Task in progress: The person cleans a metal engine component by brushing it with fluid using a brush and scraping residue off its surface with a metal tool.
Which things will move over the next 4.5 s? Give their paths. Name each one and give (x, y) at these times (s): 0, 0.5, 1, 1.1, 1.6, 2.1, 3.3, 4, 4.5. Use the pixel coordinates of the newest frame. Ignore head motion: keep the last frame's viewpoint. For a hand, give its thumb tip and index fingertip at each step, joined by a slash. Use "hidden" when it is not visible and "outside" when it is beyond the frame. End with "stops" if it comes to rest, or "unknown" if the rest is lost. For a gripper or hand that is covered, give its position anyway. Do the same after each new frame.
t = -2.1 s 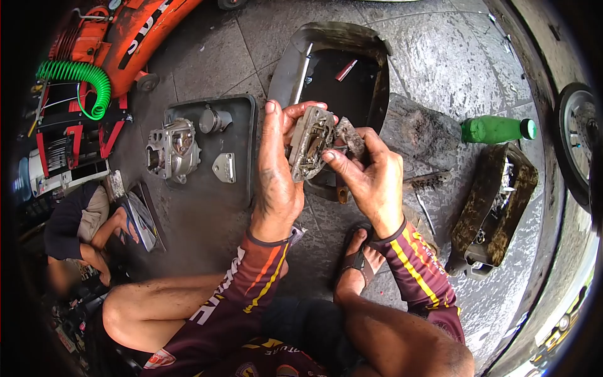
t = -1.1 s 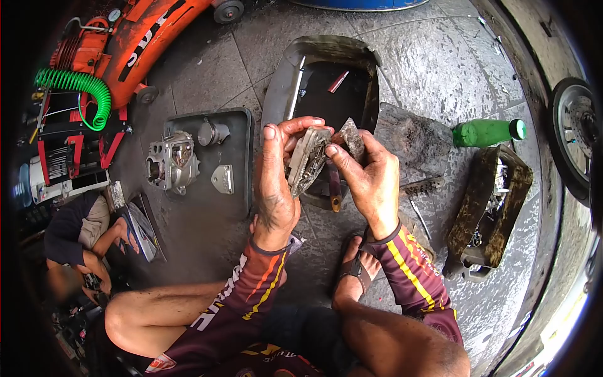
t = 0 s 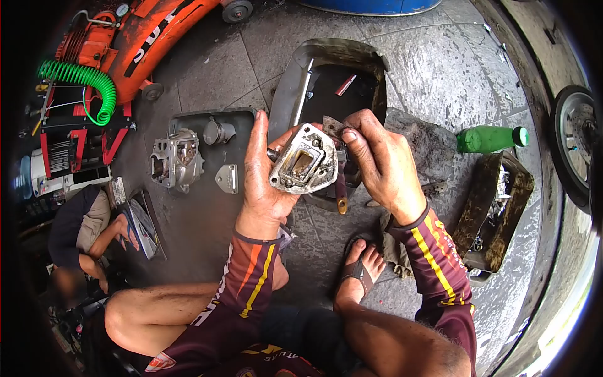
silver metal engine cover: (304, 161) (316, 162) (317, 158) (318, 154) (316, 168) (314, 172) (297, 161) (299, 175) (305, 181)
flat metal scraper blade: (334, 129) (344, 138) (378, 129) (367, 123) (341, 130) (332, 148) (352, 133) (319, 158) (324, 164)
left hand: (250, 117)/(312, 122) (269, 121)/(319, 126) (274, 119)/(323, 124) (272, 118)/(316, 121) (268, 112)/(322, 132) (285, 114)/(314, 137) (250, 108)/(285, 125) (277, 114)/(300, 142) (290, 121)/(306, 150)
right hand: (342, 137)/(347, 132) (336, 149)/(346, 134) (362, 142)/(367, 136) (367, 132)/(372, 128) (352, 136)/(342, 119) (348, 155)/(334, 134) (364, 137)/(362, 122) (338, 170)/(322, 154) (345, 176)/(326, 157)

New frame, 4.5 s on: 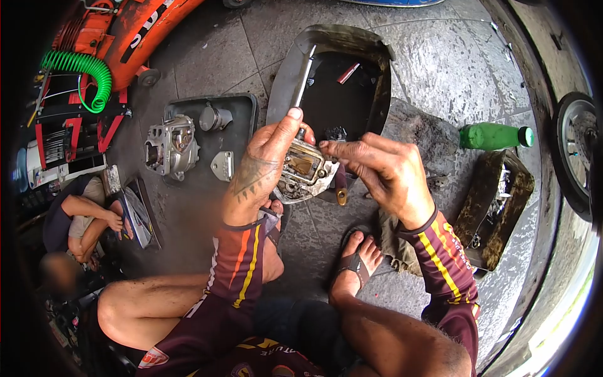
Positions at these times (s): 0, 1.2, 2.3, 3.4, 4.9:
silver metal engine cover: (305, 171) (298, 170) (300, 167) (299, 167) (315, 142)
flat metal scraper blade: (326, 153) (319, 161) (331, 165) (325, 160) (341, 146)
left hand: (291, 106)/(307, 138) (292, 107)/(305, 143) (284, 103)/(306, 139) (283, 102)/(306, 136) (254, 116)/(294, 117)
right hand: (348, 166)/(328, 145) (344, 178)/(323, 160) (335, 170)/(341, 166) (330, 170)/(336, 164) (347, 155)/(353, 148)

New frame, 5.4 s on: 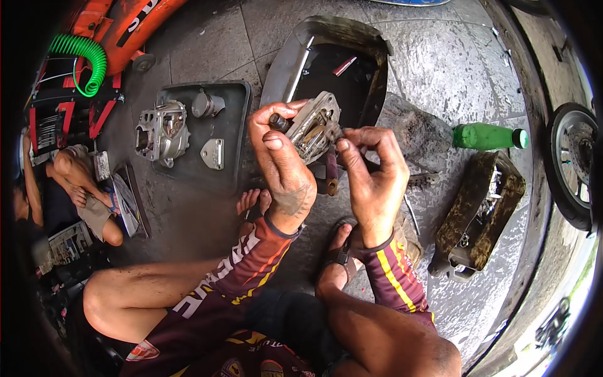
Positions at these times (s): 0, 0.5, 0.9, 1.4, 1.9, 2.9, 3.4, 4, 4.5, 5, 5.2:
silver metal engine cover: (313, 128) (302, 121) (299, 120) (300, 128) (300, 129) (296, 127) (301, 131) (305, 133) (304, 132) (305, 132) (308, 127)
flat metal scraper blade: (335, 135) (320, 147) (312, 153) (326, 144) (321, 152) (314, 163) (325, 146) (334, 141) (318, 163) (349, 131) (367, 126)
left hand: (260, 136)/(293, 107) (239, 130)/(277, 104) (224, 119)/(271, 101) (235, 102)/(279, 102) (243, 89)/(284, 103) (240, 86)/(282, 99) (250, 86)/(289, 106) (254, 87)/(292, 107) (252, 90)/(289, 103) stops
right hand: (344, 143)/(352, 137) (324, 163)/(332, 153) (321, 160)/(327, 153) (336, 154)/(343, 152) (333, 160)/(338, 158) (328, 170)/(336, 165) (337, 156)/(344, 152) (347, 152)/(354, 150) (329, 171)/(335, 165) (360, 140)/(368, 137) (354, 134)/(363, 129)

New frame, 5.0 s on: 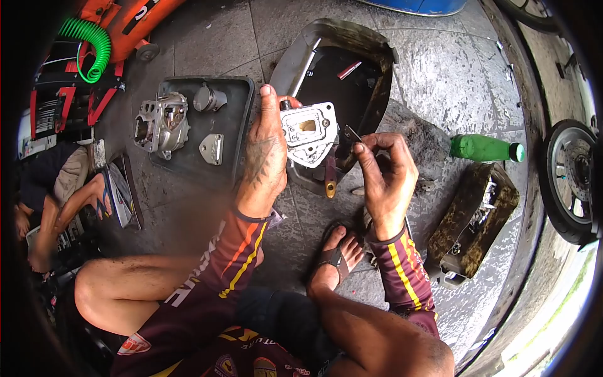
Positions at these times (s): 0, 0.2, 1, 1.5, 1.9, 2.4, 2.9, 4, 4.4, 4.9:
silver metal engine cover: (309, 133) (312, 129) (304, 128) (302, 126) (305, 126) (304, 116) (302, 115) (311, 122) (312, 122) (312, 117)
flat metal scraper blade: (352, 135) (370, 132) (329, 142) (323, 156) (331, 151) (341, 132) (337, 137) (330, 140) (326, 145) (336, 138)
left hand: (261, 85)/(296, 103) (257, 86)/(297, 103) (240, 88)/(288, 99) (243, 86)/(287, 99) (247, 87)/(289, 102) (241, 104)/(278, 97) (248, 111)/(273, 99) (260, 114)/(282, 104) (261, 116)/(284, 103) (267, 112)/(290, 98)
right hand: (362, 145)/(370, 142) (356, 139)/(365, 134) (340, 151)/(347, 151) (337, 166)/(340, 161) (341, 164)/(346, 159) (348, 148)/(348, 145) (341, 153)/(345, 148) (335, 154)/(343, 159) (331, 160)/(337, 167) (341, 153)/(346, 159)

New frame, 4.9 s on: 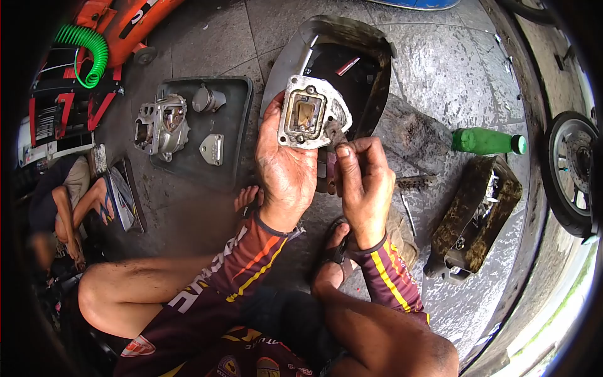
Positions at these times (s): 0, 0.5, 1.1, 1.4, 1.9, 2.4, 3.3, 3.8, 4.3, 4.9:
silver metal engine cover: (311, 113) (325, 129) (301, 129) (301, 130) (301, 132) (301, 133) (339, 126) (311, 131) stops
flat metal scraper blade: (335, 134) (360, 115) (317, 154) (330, 148) (322, 155) (314, 159) (368, 134) (334, 158) (340, 153) (326, 159)
left hand: (265, 110)/(288, 95) (285, 106)/(339, 89) (248, 105)/(294, 93) (251, 105)/(296, 94) (252, 107)/(302, 98) (255, 108)/(306, 100) (312, 119)/(339, 93) (264, 100)/(303, 92) (272, 100)/(309, 92) (264, 108)/(300, 95)
right hand: (342, 150)/(347, 155) (365, 132)/(367, 138) (329, 164)/(335, 168) (335, 158)/(343, 161) (332, 165)/(339, 169) (328, 168)/(336, 170) (372, 143)/(368, 152) (343, 169)/(347, 174) (350, 165)/(353, 165) (333, 172)/(338, 174)

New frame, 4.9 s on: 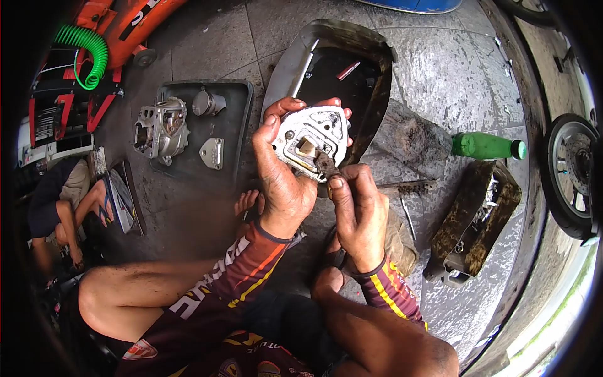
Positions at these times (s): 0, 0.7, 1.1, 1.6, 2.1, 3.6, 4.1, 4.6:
silver metal engine cover: (312, 141) (304, 134) (303, 134) (301, 133) (306, 136) hidden (306, 137) (304, 138)
flat metal scraper blade: (327, 166) (333, 163) (324, 167) (339, 158) (337, 159) (334, 167) (344, 160) (336, 167)
left hand: (266, 114)/(302, 101) (260, 111)/(291, 97) stops

